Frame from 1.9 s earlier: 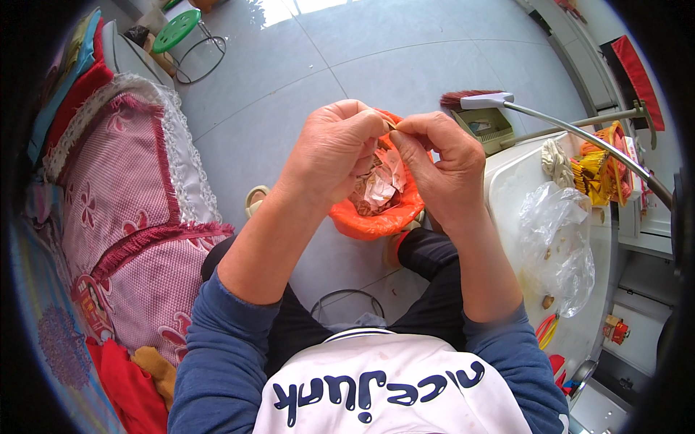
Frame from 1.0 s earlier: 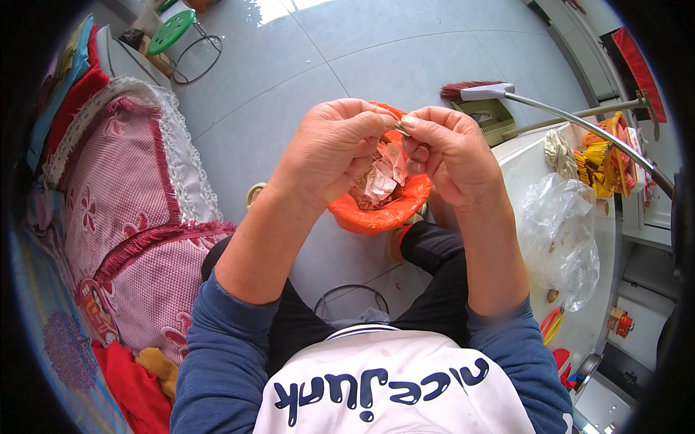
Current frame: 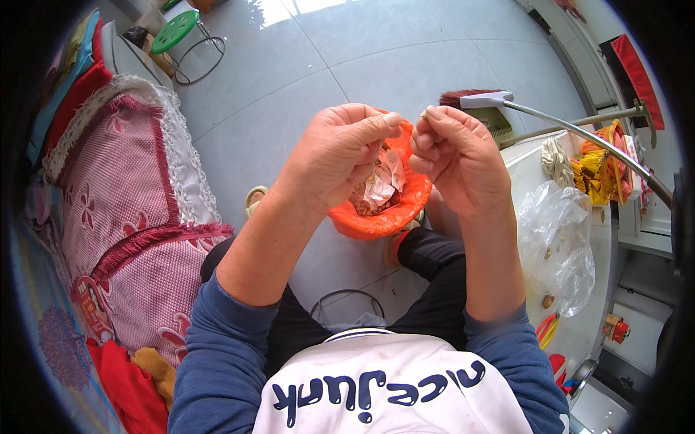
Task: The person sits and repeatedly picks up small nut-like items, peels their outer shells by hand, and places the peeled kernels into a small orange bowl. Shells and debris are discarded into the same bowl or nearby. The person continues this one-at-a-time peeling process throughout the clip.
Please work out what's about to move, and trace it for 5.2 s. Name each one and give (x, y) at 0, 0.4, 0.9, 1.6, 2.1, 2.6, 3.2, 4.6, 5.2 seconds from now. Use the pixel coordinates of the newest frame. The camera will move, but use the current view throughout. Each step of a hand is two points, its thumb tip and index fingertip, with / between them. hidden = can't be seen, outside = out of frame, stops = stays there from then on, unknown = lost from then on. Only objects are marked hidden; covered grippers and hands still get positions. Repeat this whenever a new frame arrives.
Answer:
handful of tan seeds: hidden hidden hidden (374, 131) (384, 145) (371, 151) hidden hidden hidden
small tan seed: hidden hidden hidden hidden hidden (409, 120) (404, 128) (395, 129) (407, 118)
left hand: (395, 117)/(394, 129) (396, 121)/(398, 130) (390, 121)/(389, 130) (325, 81)/(400, 96) (337, 83)/(417, 112) (383, 105)/(407, 119) (397, 124)/(401, 127) (382, 119)/(383, 126) (395, 115)/(402, 122)
right hand: (436, 109)/(427, 125) (413, 121)/(406, 136) (409, 132)/(404, 125) (469, 432)/(466, 430) (410, 143)/(408, 135) (414, 128)/(415, 127) (418, 126)/(419, 124) (408, 122)/(408, 121) (415, 117)/(398, 128)

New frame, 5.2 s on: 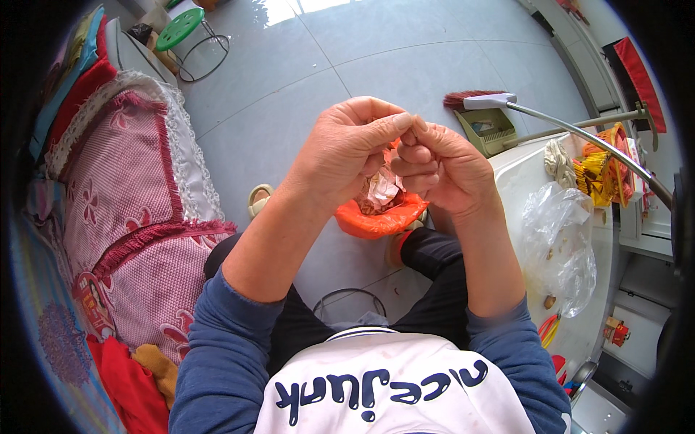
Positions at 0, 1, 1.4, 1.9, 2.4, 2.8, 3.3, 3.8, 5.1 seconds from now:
handful of tan seeds: hidden hidden hidden hidden hidden (379, 135) (393, 139) (381, 145) hidden
small tan seed: (414, 117) (398, 125) (399, 120) hidden hidden hidden hidden hidden hidden
left hand: (403, 114)/(409, 121) (394, 118)/(394, 121) (397, 123)/(396, 127) (397, 133)/(395, 133) (387, 119)/(386, 120) (349, 81)/(402, 106) (346, 79)/(417, 109) (347, 83)/(419, 118) (403, 123)/(402, 125)
right hand: (422, 116)/(405, 127) (401, 130)/(400, 134) (409, 128)/(401, 134) (412, 134)/(407, 127) (479, 217)/(474, 198) outside/(489, 428) (458, 134)/(455, 120) (401, 157)/(398, 148) (423, 119)/(422, 119)

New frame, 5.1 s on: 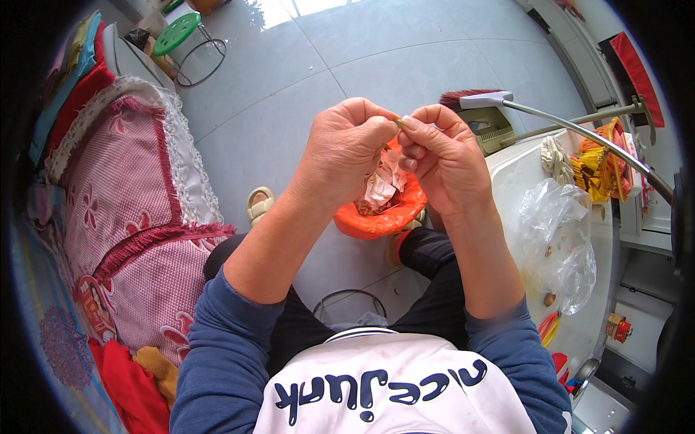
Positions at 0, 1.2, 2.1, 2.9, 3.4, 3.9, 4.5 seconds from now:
handful of tan seeds: hidden hidden hidden (356, 140) (384, 141) (378, 158) hidden
left hand: (394, 122)/(394, 124) (393, 119)/(394, 124) (385, 120)/(380, 124) (362, 108)/(384, 116) (333, 81)/(410, 108) (343, 89)/(422, 126) (391, 116)/(401, 118)
right hand: (415, 117)/(413, 118) (407, 119)/(396, 120) (400, 130)/(394, 123) (476, 422)/(481, 417) (433, 145)/(429, 133) (391, 158)/(386, 144) (415, 122)/(414, 116)

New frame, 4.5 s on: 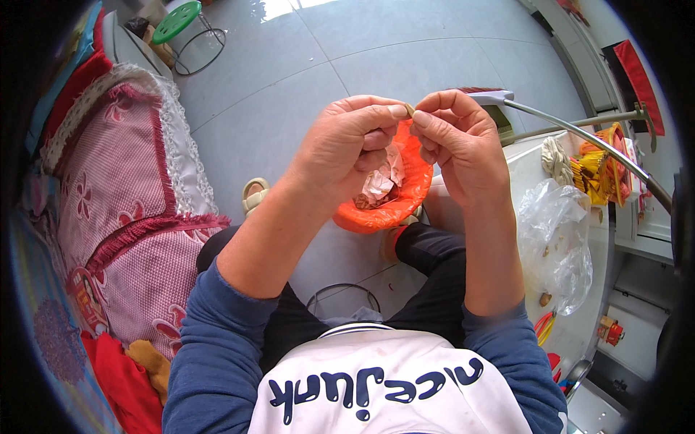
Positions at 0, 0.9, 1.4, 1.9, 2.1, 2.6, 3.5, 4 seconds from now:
small tan seed: (409, 110) (408, 117) (402, 119) (397, 112) (396, 113) (394, 110) (401, 117) hidden
left hand: (396, 107)/(405, 110) (401, 114)/(401, 120) (395, 114)/(386, 121) (394, 109)/(390, 117) (391, 110)/(389, 118) (391, 112)/(384, 121) (390, 112)/(395, 115) (390, 113)/(385, 119)
right hand: (420, 114)/(420, 108) (421, 120)/(425, 118) (421, 120)/(420, 120) (404, 121)/(402, 107) (402, 118)/(402, 113) (399, 119)/(403, 116) (415, 112)/(410, 114) (394, 125)/(391, 123)

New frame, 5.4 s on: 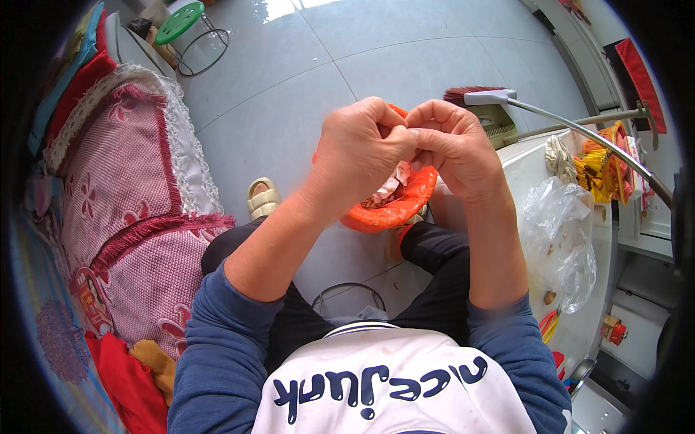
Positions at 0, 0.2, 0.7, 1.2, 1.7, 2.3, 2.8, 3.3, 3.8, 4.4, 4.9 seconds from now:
handful of tan seeds: hidden hidden hidden (381, 124) (386, 126) (376, 142) (379, 128) hidden hidden hidden hidden
left hand: (407, 133)/(399, 135) (404, 132)/(396, 131) (390, 112)/(388, 119) (334, 73)/(406, 90) (333, 72)/(412, 92) (349, 77)/(423, 111) (365, 83)/(406, 103) (409, 108)/(414, 110) (411, 108)/(410, 110) (400, 113)/(405, 115) (392, 112)/(382, 117)
right hand: (412, 128)/(407, 126) (408, 130)/(401, 126) (439, 106)/(434, 102) (491, 414)/(484, 413) (483, 231)/(486, 219) (391, 153)/(387, 140) (418, 121)/(415, 114) (431, 108)/(432, 102) (425, 113)/(422, 105) (422, 112)/(418, 109) (405, 119)/(406, 112)

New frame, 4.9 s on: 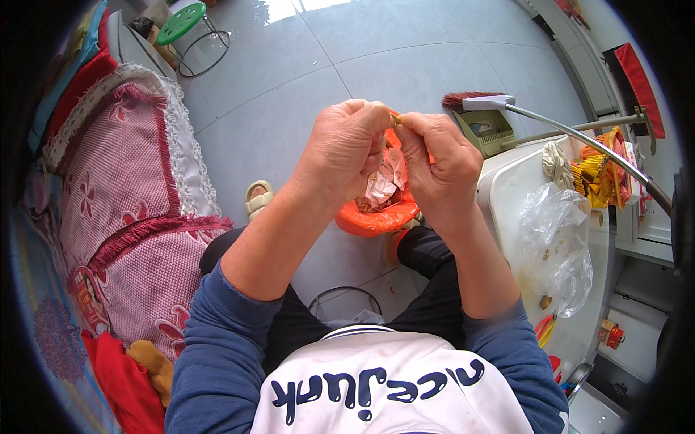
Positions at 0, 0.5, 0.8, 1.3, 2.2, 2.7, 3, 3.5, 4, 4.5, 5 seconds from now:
small tan seed: (395, 118) (408, 116) (405, 126) (406, 133) hidden hidden hidden hidden hidden hidden hidden
left hand: (390, 118)/(380, 123) (399, 116)/(392, 121) (395, 123)/(394, 124) (398, 124)/(400, 126) (380, 119)/(390, 117) (334, 73)/(401, 99) (329, 76)/(404, 98) (332, 74)/(413, 101) (394, 113)/(403, 116) (402, 119)/(408, 121) (401, 123)/(399, 127)
right hand: (403, 126)/(404, 119) (416, 113)/(406, 118) (416, 117)/(409, 125) (416, 120)/(411, 131) (484, 249)/(489, 235) outside/(512, 431) (465, 230)/(486, 222) (398, 139)/(407, 135) (422, 120)/(416, 110) (425, 124)/(426, 122) (421, 127)/(423, 124)

